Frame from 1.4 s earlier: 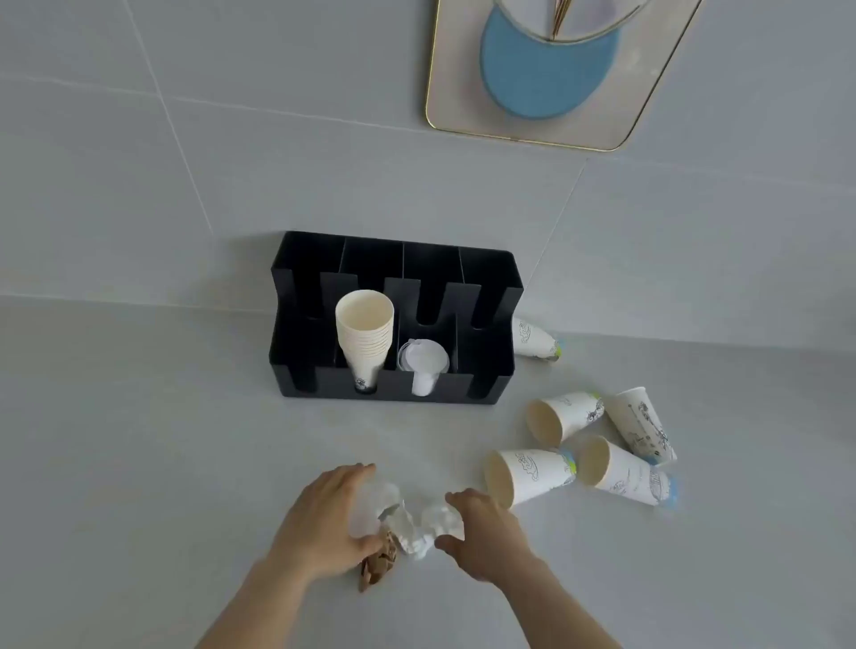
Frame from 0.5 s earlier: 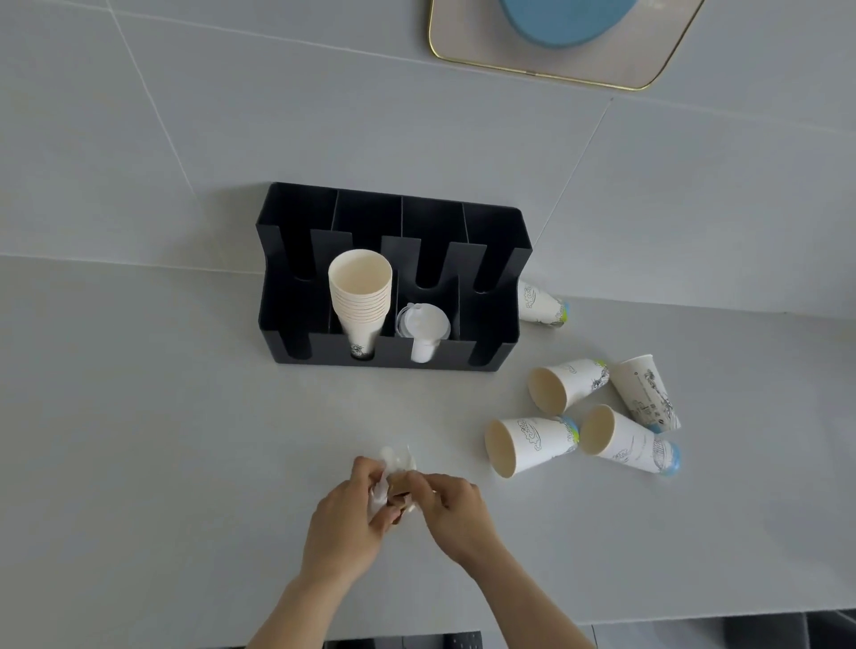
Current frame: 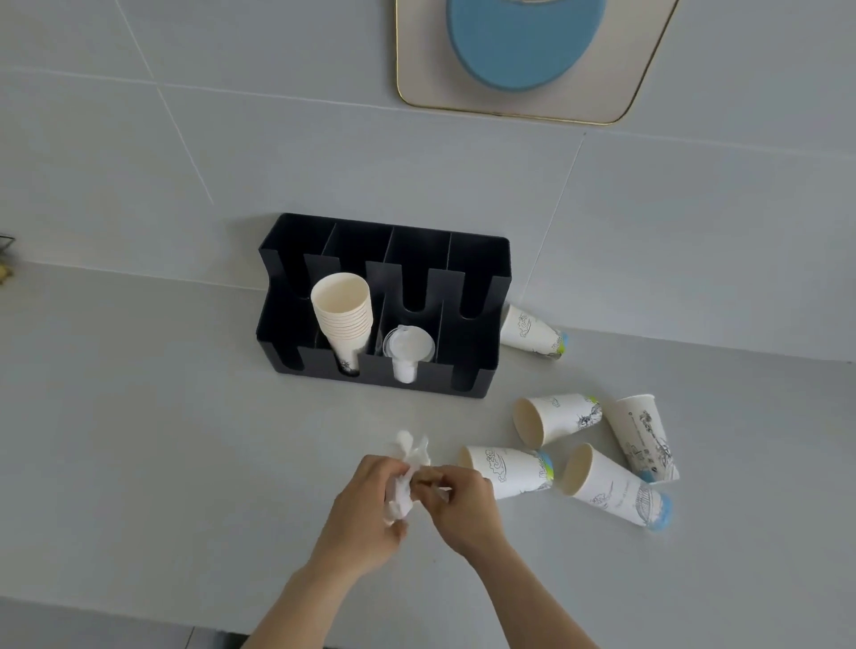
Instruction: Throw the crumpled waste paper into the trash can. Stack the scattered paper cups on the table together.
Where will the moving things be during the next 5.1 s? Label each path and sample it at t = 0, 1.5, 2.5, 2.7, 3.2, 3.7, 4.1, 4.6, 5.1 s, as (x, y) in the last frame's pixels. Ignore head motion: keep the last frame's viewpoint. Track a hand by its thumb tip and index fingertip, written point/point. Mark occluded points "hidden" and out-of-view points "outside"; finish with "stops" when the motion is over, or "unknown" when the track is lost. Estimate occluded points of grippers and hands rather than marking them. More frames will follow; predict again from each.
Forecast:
crumpled waste paper: (405, 475) outside outside outside outside outside outside hidden hidden
left hand: (400, 521)/(408, 473) outside outside outside outside outside outside (297, 459)/(285, 404) (503, 492)/(473, 410)
right hand: (423, 492)/(413, 494) outside outside outside outside outside (30, 631)/(47, 552) (364, 468)/(385, 419) (560, 480)/(580, 431)

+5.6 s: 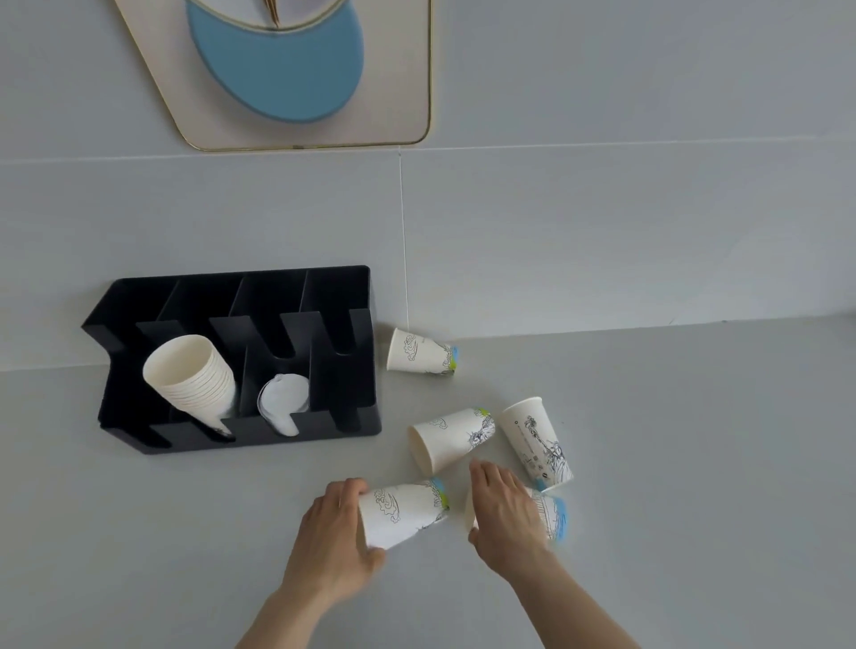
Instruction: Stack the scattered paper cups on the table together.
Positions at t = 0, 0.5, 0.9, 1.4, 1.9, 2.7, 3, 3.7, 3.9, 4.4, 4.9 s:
white printed paper cup: (401, 513) (387, 513) (379, 528) (382, 535) (377, 522) hidden hidden hidden hidden hidden hidden
white printed paper cup: (538, 515) (470, 474) (394, 470) (386, 518) (381, 507) (375, 504) (365, 525) hidden hidden hidden hidden
white printed paper cup: (451, 439) (451, 439) (451, 439) (451, 439) (449, 447) (393, 419) (370, 479) (371, 498) (372, 497) (371, 498) (370, 521)
white printed paper cup: (536, 443) (536, 443) (536, 443) (536, 443) (536, 443) (536, 443) (536, 443) (536, 443) (471, 486) (439, 417) (360, 474)
left hand: (381, 550)/(369, 492) (402, 543)/(378, 451) (407, 561)/(363, 455) (406, 567)/(366, 470) (398, 547)/(365, 464) (391, 546)/(358, 464) (388, 548)/(350, 459) (389, 541)/(355, 460) (392, 542)/(357, 462) (392, 541)/(356, 460) (391, 537)/(354, 467)
right hand: (478, 530)/(474, 471) (435, 481)/(480, 410) (368, 511)/(398, 409) (381, 550)/(395, 468) (447, 480)/(425, 415) (392, 445)/(413, 364) (369, 513)/(372, 423) (443, 435)/(460, 393) (438, 464)/(469, 409) (416, 418)/(446, 358) (352, 509)/(366, 419)

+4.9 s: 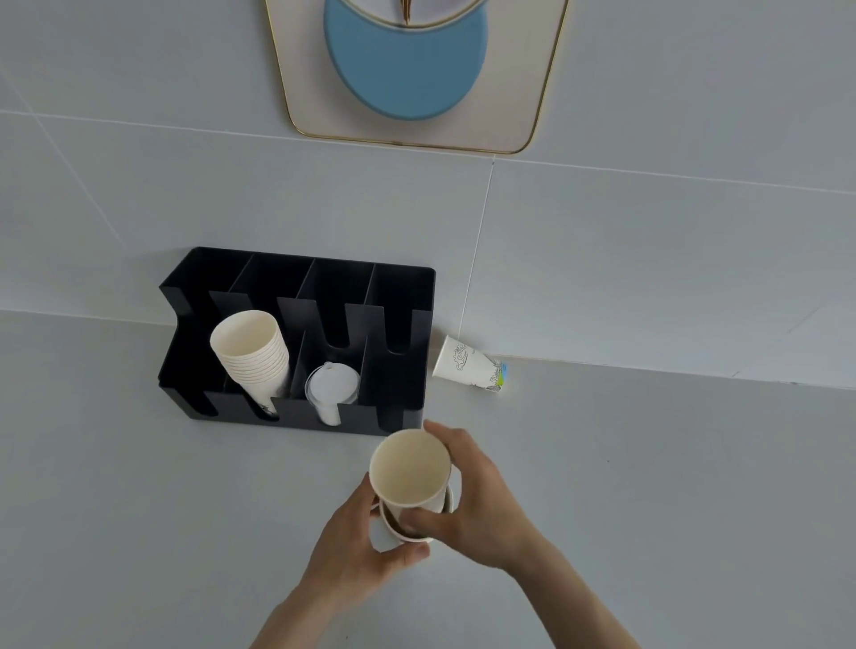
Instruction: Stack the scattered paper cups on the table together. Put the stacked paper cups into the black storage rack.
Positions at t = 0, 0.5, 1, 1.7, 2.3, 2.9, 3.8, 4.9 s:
white printed paper cup: (468, 364) (468, 364) (468, 364) (456, 380) (474, 413) (418, 492) (421, 495) (305, 345)
left hand: (433, 550)/(402, 470) (434, 547)/(402, 454) (435, 547)/(406, 455) (434, 541)/(404, 454) (437, 543)/(404, 453) (441, 543)/(400, 449) (390, 503)/(400, 495) (280, 340)/(290, 346)
right hand: (402, 514)/(424, 424) (421, 509)/(431, 445) (464, 393)/(485, 364) (454, 405)/(472, 373) (466, 454)/(490, 402) (437, 528)/(451, 448) (455, 494)/(450, 488) (358, 339)/(346, 348)

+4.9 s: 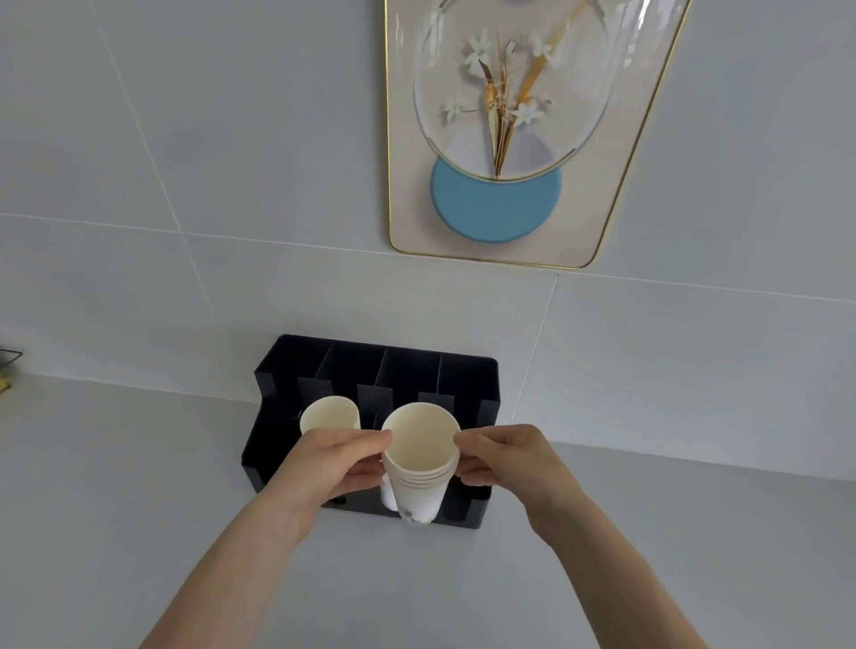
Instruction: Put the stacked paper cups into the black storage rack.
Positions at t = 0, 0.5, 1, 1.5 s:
white printed paper cup: (421, 446) (329, 346) (315, 376) (321, 400)
left hand: (390, 437)/(396, 441) (299, 330)/(306, 342) (291, 365)/(295, 369) (298, 399)/(304, 393)
right hand: (459, 437)/(447, 445) (366, 337)/(363, 350) (347, 376)/(345, 381) (348, 403)/(348, 404)

